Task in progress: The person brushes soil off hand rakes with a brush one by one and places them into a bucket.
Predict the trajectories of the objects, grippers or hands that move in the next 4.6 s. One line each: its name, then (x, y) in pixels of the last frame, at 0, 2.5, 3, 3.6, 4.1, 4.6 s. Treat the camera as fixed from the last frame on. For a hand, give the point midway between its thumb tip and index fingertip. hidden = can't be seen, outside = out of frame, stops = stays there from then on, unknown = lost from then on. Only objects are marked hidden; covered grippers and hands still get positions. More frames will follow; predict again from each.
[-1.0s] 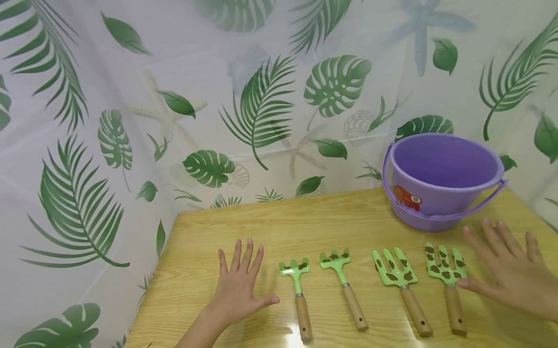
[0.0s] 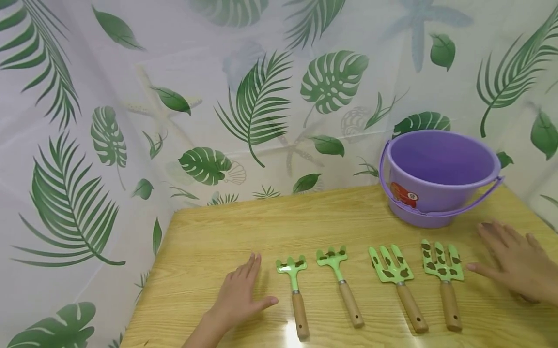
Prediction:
small green hand rake with wooden handle: (296, 291) (280, 284) (276, 283) (275, 278) (277, 271) (293, 274)
mauve cleaning brush: hidden (515, 258) (512, 250) (502, 253) (484, 249) (447, 253)
left hand: (277, 268) (298, 287) (290, 270) (284, 266) (285, 261) (301, 264)
right hand: (463, 236) (488, 249) (491, 237) (485, 240) (470, 240) (437, 247)

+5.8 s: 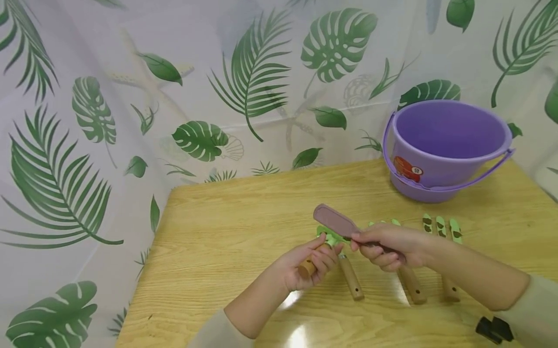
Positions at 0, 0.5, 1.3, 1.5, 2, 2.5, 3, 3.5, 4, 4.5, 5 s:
small green hand rake with wooden handle: (323, 247) (322, 246) (289, 225) (289, 227) (291, 233) (310, 245) (318, 251) (321, 250) (317, 251) (312, 247) (296, 234)
mauve cleaning brush: (356, 234) (355, 238) (374, 258) (373, 249) (364, 246) (356, 243) (350, 242) (352, 242) (363, 221) (364, 223) (371, 214)
left hand: (337, 233) (334, 234) (303, 222) (299, 223) (303, 227) (320, 236) (328, 243) (330, 244) (326, 244) (322, 240) (312, 233)
right hand: (358, 238) (356, 244) (373, 260) (374, 256) (368, 253) (359, 251) (353, 250) (356, 248) (364, 233) (367, 233) (371, 226)

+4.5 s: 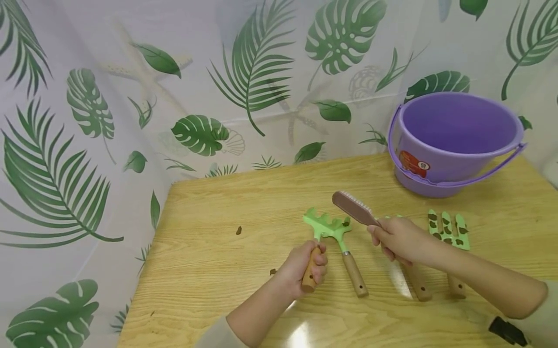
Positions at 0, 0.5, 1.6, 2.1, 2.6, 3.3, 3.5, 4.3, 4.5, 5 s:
small green hand rake with wooden handle: (316, 245) (300, 231) (305, 235) (311, 231) (310, 232) (311, 233) (311, 233) (312, 232) stops
mauve cleaning brush: (370, 220) (377, 212) (362, 225) (352, 227) (356, 225) (377, 221) (378, 221) (367, 222) (364, 224) (355, 231)
left hand: (326, 238) (316, 231) (310, 233) (315, 230) stops
right hand: (372, 230) (376, 224) (363, 233) (354, 235) (359, 232) (376, 227) (377, 227) (369, 229) (366, 231) (359, 237)

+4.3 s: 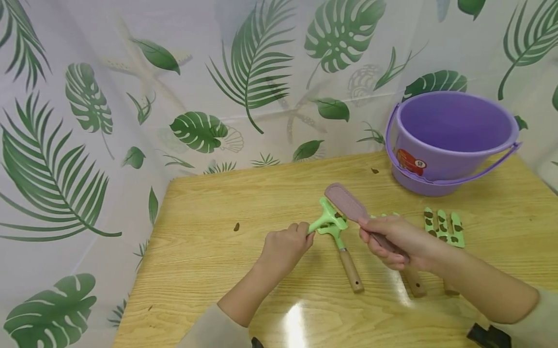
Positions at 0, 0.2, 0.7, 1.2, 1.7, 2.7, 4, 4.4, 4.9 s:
mauve cleaning brush: (364, 219) (361, 221) (352, 228) (355, 225) (360, 223) (361, 225) (366, 223) (363, 227) (357, 219)
right hand: (366, 226) (363, 228) (355, 234) (359, 230) (366, 226) (369, 228) (380, 225) (377, 228) (371, 220)

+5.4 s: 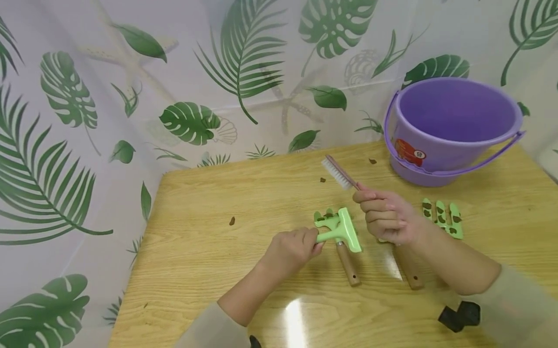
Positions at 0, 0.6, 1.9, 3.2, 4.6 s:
small green hand rake with wooden handle: (318, 239) (317, 229) (292, 197) (412, 119) hidden
mauve cleaning brush: (356, 187) (348, 210) (373, 247) (471, 246) (483, 247)
left hand: (322, 233) (317, 229) (296, 201) (397, 118) (389, 159)
right hand: (369, 190) (352, 214) (381, 253) (476, 255) (485, 256)

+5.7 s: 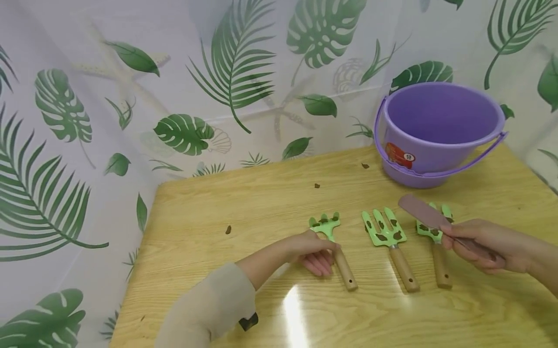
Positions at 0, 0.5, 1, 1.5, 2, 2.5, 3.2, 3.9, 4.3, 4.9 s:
small green hand rake with wooden handle: (336, 247) (336, 248) (332, 240) (330, 235) (331, 235) (336, 244) (336, 255) (323, 254) (324, 254) (327, 251)
mauve cleaning brush: (445, 226) (440, 228) (433, 231) (426, 231) (418, 229) (387, 232) (371, 245) (381, 230) (372, 240) (358, 243)
left hand: (340, 250) (346, 255) (342, 248) (336, 229) (333, 230) (339, 236) (338, 247) (326, 247) stops
right hand: (443, 233) (435, 232) (429, 234) (423, 237) (417, 235) (389, 240) (373, 252) (381, 239) (374, 248) (366, 249)

